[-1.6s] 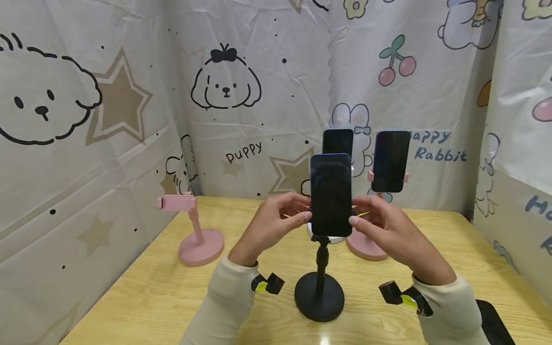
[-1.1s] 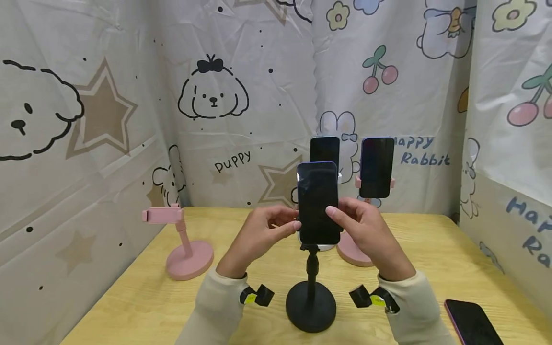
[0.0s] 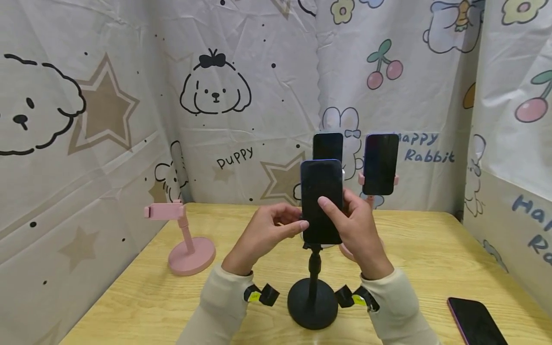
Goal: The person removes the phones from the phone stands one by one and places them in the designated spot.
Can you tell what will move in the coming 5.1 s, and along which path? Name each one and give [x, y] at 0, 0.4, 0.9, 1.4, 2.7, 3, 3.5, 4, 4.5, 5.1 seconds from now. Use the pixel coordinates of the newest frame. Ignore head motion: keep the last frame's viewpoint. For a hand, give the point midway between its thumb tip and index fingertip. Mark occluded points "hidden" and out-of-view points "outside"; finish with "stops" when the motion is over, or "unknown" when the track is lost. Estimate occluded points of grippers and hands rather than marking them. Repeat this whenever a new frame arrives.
black phone stand: [315, 266] [314, 268] [315, 271] [315, 273] [318, 276] stops
right hand: [315, 194] [314, 195] [317, 198] [318, 202] [323, 203] [325, 206] [327, 207] [324, 205] [320, 202] [320, 202]

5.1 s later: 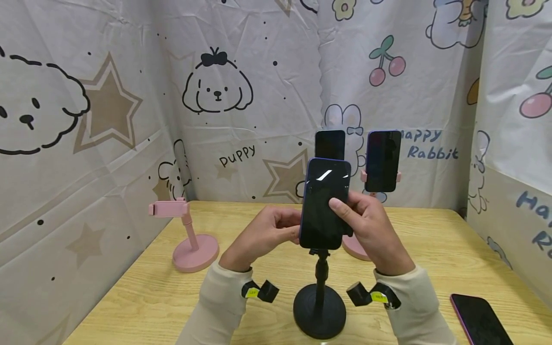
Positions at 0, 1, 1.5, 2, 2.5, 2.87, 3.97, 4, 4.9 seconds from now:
dark blue-edged phone: [325, 204] [338, 198] [339, 199] [340, 201] [341, 204] [345, 206] [397, 251] [399, 253] [427, 302]
black phone stand: [322, 272] [298, 253] [272, 241] [252, 235] [239, 232] [233, 230] stops
left hand: [304, 224] [281, 207] [254, 196] [233, 191] [219, 189] [213, 187] stops
right hand: [322, 199] [333, 192] [335, 195] [335, 194] [337, 194] [340, 197] [385, 238] [387, 240] [415, 291]

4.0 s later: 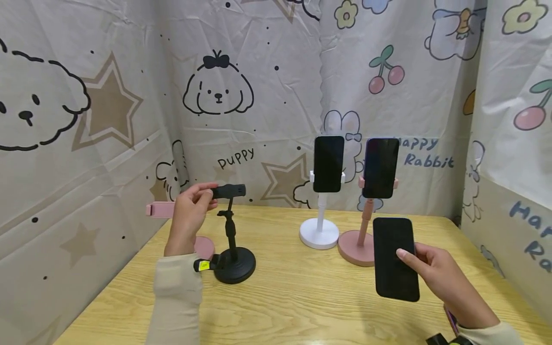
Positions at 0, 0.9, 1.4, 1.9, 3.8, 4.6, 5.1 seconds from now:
dark blue-edged phone: [396, 259] [422, 308] [425, 312] [425, 319] [438, 319] stops
right hand: [384, 245] [410, 297] [416, 310] [421, 321] [426, 328] unknown

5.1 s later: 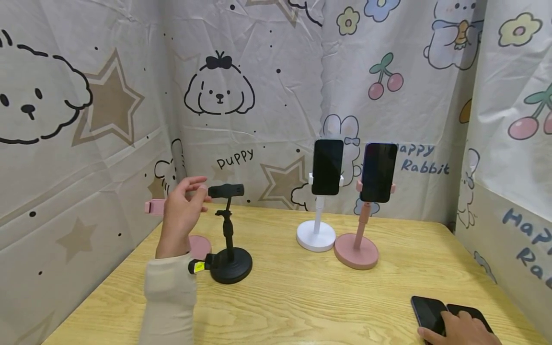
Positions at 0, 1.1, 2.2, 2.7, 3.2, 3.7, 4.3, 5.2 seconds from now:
dark blue-edged phone: [434, 320] hidden [433, 305] stops
left hand: [203, 182] [238, 175] [288, 173] [297, 175] unknown
right hand: [420, 325] [355, 218] [331, 185] [331, 186] stops

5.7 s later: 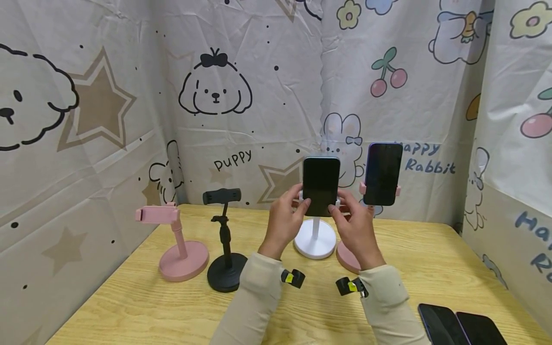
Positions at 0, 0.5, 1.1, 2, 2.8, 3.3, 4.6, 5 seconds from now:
light blue-edged phone: [320, 187] [319, 188] [317, 193] [318, 205] [317, 214] stops
white phone stand: [316, 223] [312, 230] [311, 244] [310, 258] [309, 268] stops
left hand: [301, 191] [300, 194] [298, 198] [298, 218] [294, 228] [290, 222] [289, 228] [289, 228]
right hand: [322, 196] [320, 198] [321, 205] [321, 223] [323, 239] [321, 226] [311, 208] [311, 208]

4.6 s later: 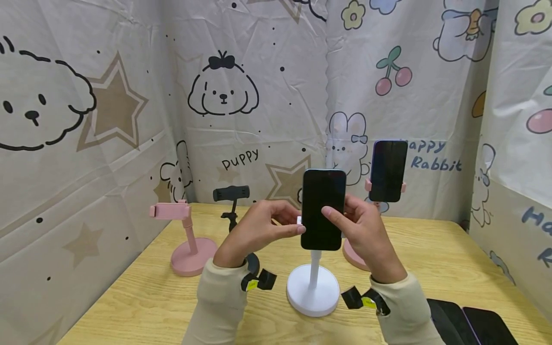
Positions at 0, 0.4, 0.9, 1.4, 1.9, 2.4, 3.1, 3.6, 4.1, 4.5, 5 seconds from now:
right hand: [317, 204] [318, 203] [318, 204] [318, 205] [320, 207] [321, 209] [326, 214] [326, 213] [320, 211] [315, 211] [313, 208]

